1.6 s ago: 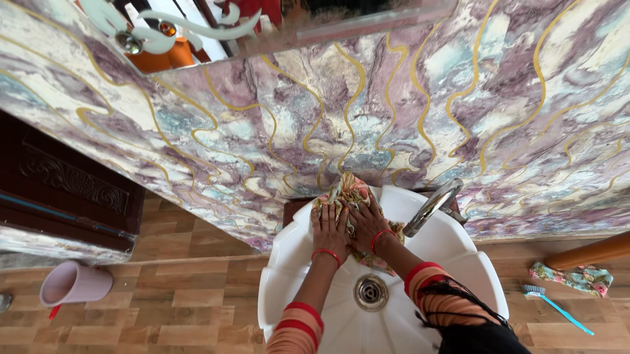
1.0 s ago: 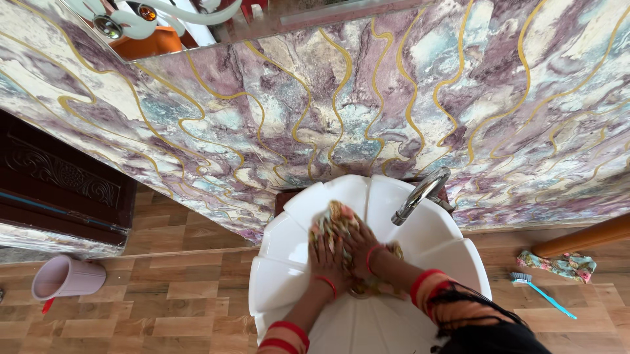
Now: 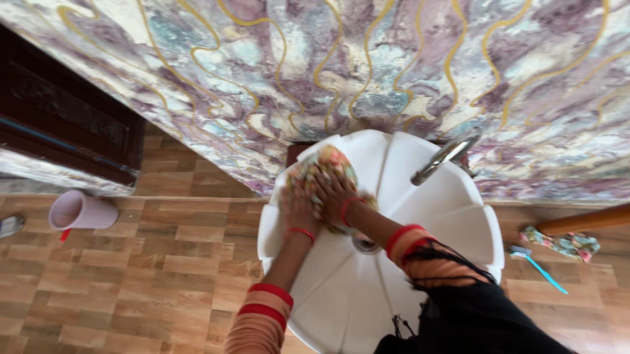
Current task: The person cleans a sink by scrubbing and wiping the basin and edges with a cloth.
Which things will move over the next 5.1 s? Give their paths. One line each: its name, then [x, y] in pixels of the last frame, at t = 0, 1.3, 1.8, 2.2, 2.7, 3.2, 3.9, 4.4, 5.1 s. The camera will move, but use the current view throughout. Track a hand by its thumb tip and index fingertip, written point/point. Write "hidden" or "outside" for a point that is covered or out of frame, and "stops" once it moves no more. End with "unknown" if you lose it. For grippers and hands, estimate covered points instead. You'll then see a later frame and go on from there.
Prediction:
crumpled floral cloth: [325, 185] [310, 222] [337, 228] [320, 175] [312, 157] [347, 187] [366, 145] [373, 186] [438, 231]
left hand: [320, 207]/[311, 179] [316, 258]/[301, 223] [342, 269]/[324, 234] [320, 213]/[305, 179] [298, 186]/[283, 159] [349, 215]/[329, 187] [348, 145]/[344, 126] [361, 204]/[359, 171] [436, 270]/[424, 227]
right hand: [317, 213]/[316, 182] [311, 252]/[303, 222] [333, 262]/[327, 229] [318, 210]/[312, 178] [302, 188]/[293, 155] [344, 211]/[334, 180] [348, 162]/[355, 124] [363, 205]/[366, 170] [430, 246]/[428, 213]

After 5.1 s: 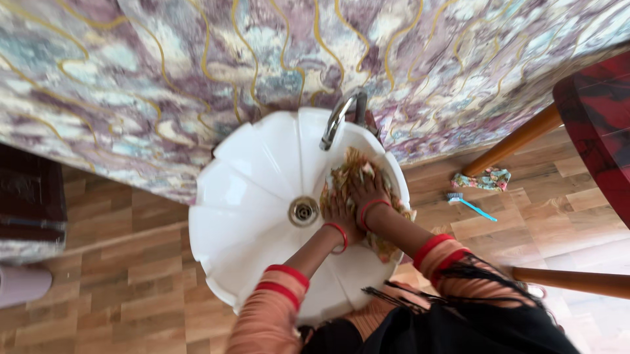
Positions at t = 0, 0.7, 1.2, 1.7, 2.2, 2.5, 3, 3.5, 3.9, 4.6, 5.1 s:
crumpled floral cloth: [362, 197] [316, 267] [275, 231] [269, 250] [269, 190] [277, 193] [322, 259] [336, 204] [357, 217] [326, 179] [359, 229]
left hand: [369, 232]/[352, 198] [357, 297]/[322, 297] [302, 262]/[263, 232] [278, 299]/[258, 253] [277, 233]/[256, 195] [271, 222]/[262, 186] [326, 315]/[320, 269] [358, 241]/[337, 212] [394, 249]/[363, 223] [359, 209]/[328, 185] [388, 276]/[363, 240]
right hand: [357, 212]/[350, 183] [335, 296]/[309, 279] [286, 252]/[269, 225] [267, 281]/[260, 245] [261, 215]/[258, 182] [267, 213]/[272, 181] [308, 299]/[306, 252] [340, 234]/[318, 195] [368, 235]/[336, 207] [335, 196]/[314, 175] [365, 262]/[352, 229]

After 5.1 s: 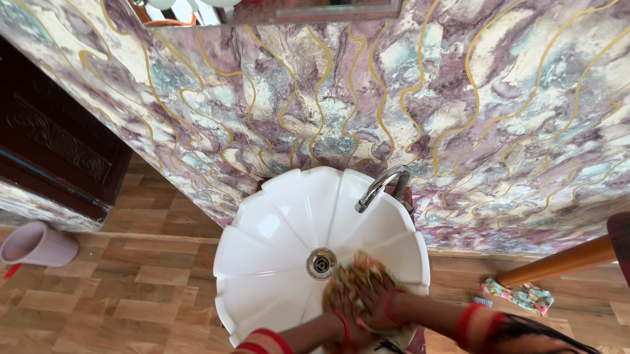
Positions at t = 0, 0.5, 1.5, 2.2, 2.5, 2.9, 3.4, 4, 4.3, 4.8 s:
crumpled floral cloth: [362, 290] [376, 251] [341, 292] [289, 270] [286, 273] [254, 275] [285, 218] [294, 242] [309, 202] [315, 191]
left hand: [376, 346]/[363, 303] [372, 290]/[373, 255] [337, 325]/[330, 287] [299, 308]/[285, 268] [285, 311]/[278, 268] [247, 316]/[248, 273] [276, 247]/[280, 208] [287, 272]/[292, 233] [299, 224]/[304, 192] [308, 194]/[313, 171]
right hand: [358, 322]/[356, 287] [362, 269]/[370, 233] [338, 328]/[338, 283] [289, 300]/[285, 266] [278, 301]/[282, 264] [240, 305]/[253, 298] [275, 240]/[285, 207] [288, 264]/[299, 230] [298, 221]/[309, 189] [309, 195]/[321, 166]

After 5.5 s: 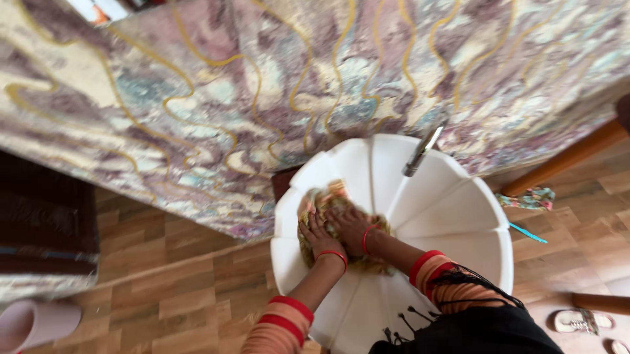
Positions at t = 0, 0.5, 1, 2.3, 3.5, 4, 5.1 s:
crumpled floral cloth: [335, 226] [308, 204] [303, 195] [455, 252] [373, 179] [386, 244] [367, 272]
left hand: [335, 246]/[325, 223] [312, 225]/[297, 212] [296, 206]/[280, 187] [477, 293]/[449, 247] [378, 208]/[361, 184] [408, 277]/[376, 241] [371, 297]/[360, 262]
right hand: [338, 247]/[328, 211] [320, 227]/[299, 190] [299, 205]/[284, 180] [454, 272]/[443, 235] [386, 214]/[368, 174] [416, 282]/[384, 257] [370, 310]/[364, 267]

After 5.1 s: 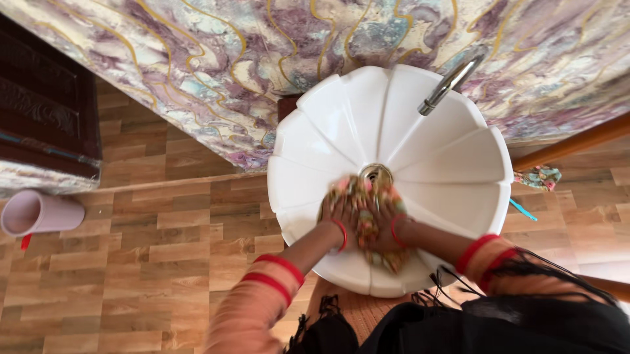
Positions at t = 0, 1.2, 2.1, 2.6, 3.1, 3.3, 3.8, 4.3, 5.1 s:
crumpled floral cloth: [363, 214] [427, 174] [355, 224] [469, 177] [368, 155] [359, 196] [432, 151] [343, 168] [402, 135]
left hand: [363, 237]/[358, 205] [418, 209]/[411, 166] [360, 260]/[355, 215] [454, 221]/[458, 169] [371, 189]/[367, 145] [374, 237]/[358, 193] [432, 183]/[422, 136] [357, 213]/[339, 164] [408, 173]/[388, 129]
right hand: [360, 248]/[361, 211] [417, 211]/[419, 167] [346, 255]/[342, 231] [449, 204]/[468, 168] [361, 186]/[367, 153] [362, 229]/[349, 196] [421, 178]/[424, 141] [349, 202]/[345, 184] [398, 173]/[396, 137]

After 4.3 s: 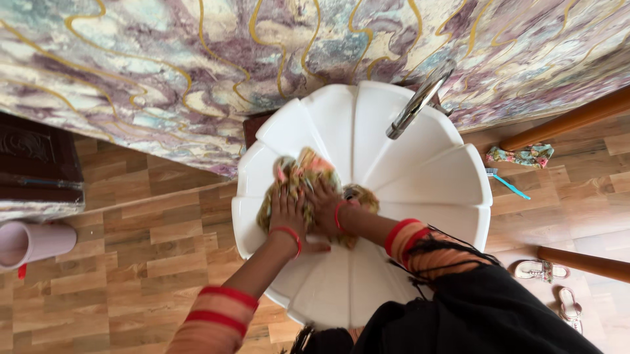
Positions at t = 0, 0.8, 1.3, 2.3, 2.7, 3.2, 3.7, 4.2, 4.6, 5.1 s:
crumpled floral cloth: [307, 195] [367, 151] [326, 180] [386, 272] [394, 201] [324, 142] [365, 260] [399, 179] [322, 143] [327, 239]
left hand: [323, 247]/[301, 193] [376, 195]/[351, 147] [347, 232]/[319, 173] [385, 298]/[369, 249] [385, 217]/[387, 177] [317, 167]/[315, 131] [366, 294]/[347, 243] [395, 203]/[393, 156] [321, 171]/[316, 131] [329, 278]/[322, 230]
right hand: [317, 231]/[313, 209] [368, 192]/[363, 151] [325, 215]/[325, 176] [377, 313]/[367, 271] [384, 225]/[392, 185] [319, 175]/[318, 138] [361, 286]/[348, 248] [390, 198]/[394, 162] [316, 170]/[321, 139] [333, 271]/[342, 254]

